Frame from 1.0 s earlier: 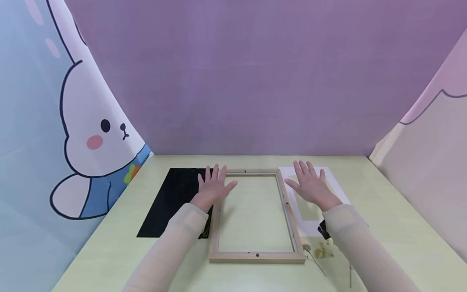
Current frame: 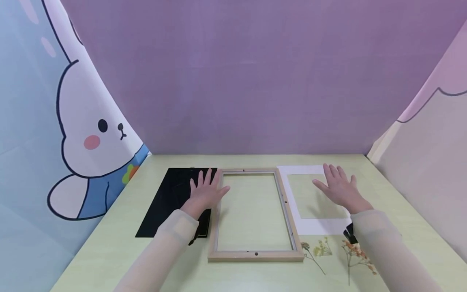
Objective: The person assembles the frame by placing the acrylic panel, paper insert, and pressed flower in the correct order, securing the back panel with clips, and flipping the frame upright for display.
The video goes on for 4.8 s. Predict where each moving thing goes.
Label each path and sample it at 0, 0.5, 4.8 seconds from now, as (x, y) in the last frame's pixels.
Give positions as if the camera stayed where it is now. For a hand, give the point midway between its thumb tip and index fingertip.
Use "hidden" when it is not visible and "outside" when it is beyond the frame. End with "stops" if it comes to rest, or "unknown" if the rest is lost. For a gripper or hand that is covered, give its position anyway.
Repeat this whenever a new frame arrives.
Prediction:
right hand: (319, 172) (340, 176) (387, 215)

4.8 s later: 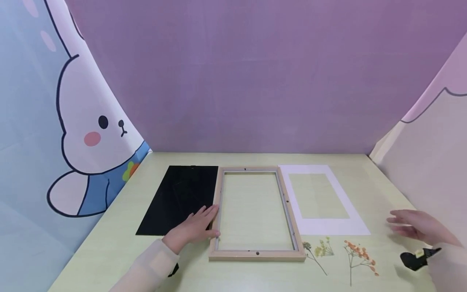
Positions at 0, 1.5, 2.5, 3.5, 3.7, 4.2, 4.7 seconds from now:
clear acrylic panel: (354, 199) (317, 193) (277, 204) (255, 207) stops
right hand: (390, 216) (355, 201) (310, 212) (290, 221) (290, 221) (289, 222) (288, 225)

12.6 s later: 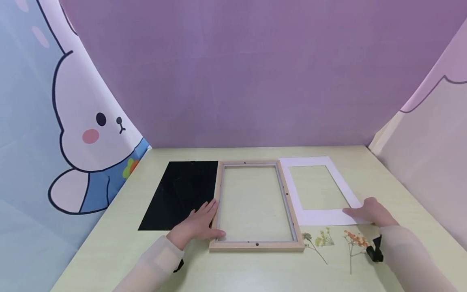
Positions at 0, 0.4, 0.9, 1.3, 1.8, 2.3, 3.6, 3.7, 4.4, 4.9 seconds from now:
white paper mat insert: (319, 187) (320, 186) (322, 186) (327, 175) (307, 169) (279, 175) (256, 192) stops
right hand: (355, 208) (360, 208) (359, 206) (368, 201) (349, 197) (323, 200) (292, 211) stops

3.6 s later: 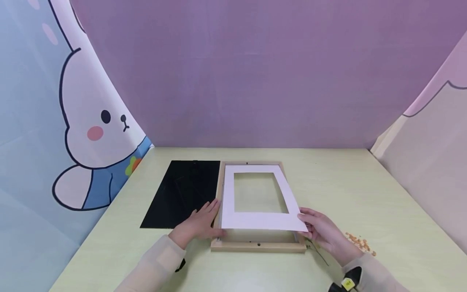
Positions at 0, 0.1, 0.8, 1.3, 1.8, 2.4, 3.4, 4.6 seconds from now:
right hand: (294, 212) (294, 212) (292, 212) (292, 214) (291, 216) (289, 217) (289, 219) (304, 219)

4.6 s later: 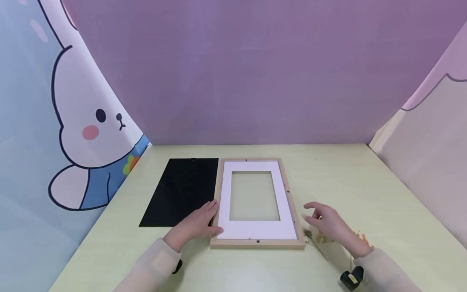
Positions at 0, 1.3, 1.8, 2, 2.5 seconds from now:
right hand: (303, 214) (309, 234) (309, 234) (310, 233) (312, 230)

